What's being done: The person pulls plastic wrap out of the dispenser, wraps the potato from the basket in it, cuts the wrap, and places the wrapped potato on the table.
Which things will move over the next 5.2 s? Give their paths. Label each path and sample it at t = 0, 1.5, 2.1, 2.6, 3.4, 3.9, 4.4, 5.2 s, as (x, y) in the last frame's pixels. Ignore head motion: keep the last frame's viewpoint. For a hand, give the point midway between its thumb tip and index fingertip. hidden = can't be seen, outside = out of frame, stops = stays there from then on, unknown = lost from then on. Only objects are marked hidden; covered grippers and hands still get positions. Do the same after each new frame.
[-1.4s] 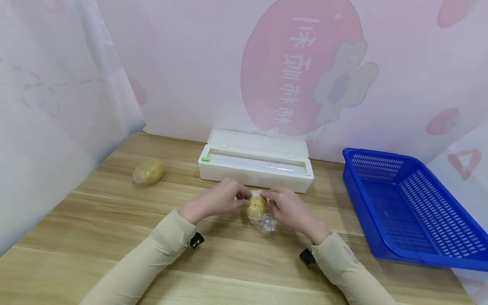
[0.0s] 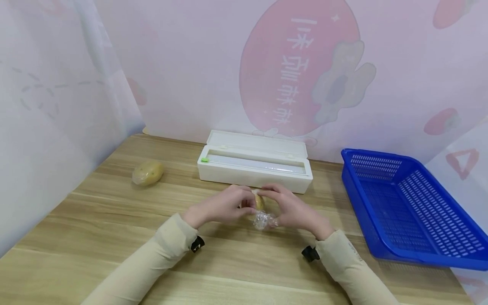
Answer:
plastic-wrapped potato: (258, 206) (251, 208) (253, 207) (250, 206) (250, 205) (252, 204) (248, 206) (250, 199)
left hand: (246, 212) (241, 203) (245, 208) (242, 207) (240, 208) (241, 210) (238, 206) (241, 196)
right hand: (253, 207) (245, 207) (246, 204) (245, 205) (242, 206) (244, 205) (247, 208) (243, 197)

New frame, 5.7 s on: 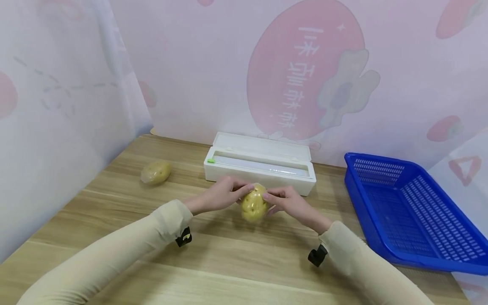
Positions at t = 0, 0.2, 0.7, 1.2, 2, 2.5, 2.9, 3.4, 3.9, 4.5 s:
left hand: (247, 189) (246, 195) (250, 199) (252, 207) stops
right hand: (251, 197) (251, 200) (253, 201) (250, 208) (249, 210) (247, 210) (247, 209) (247, 210) (254, 207) (256, 203)

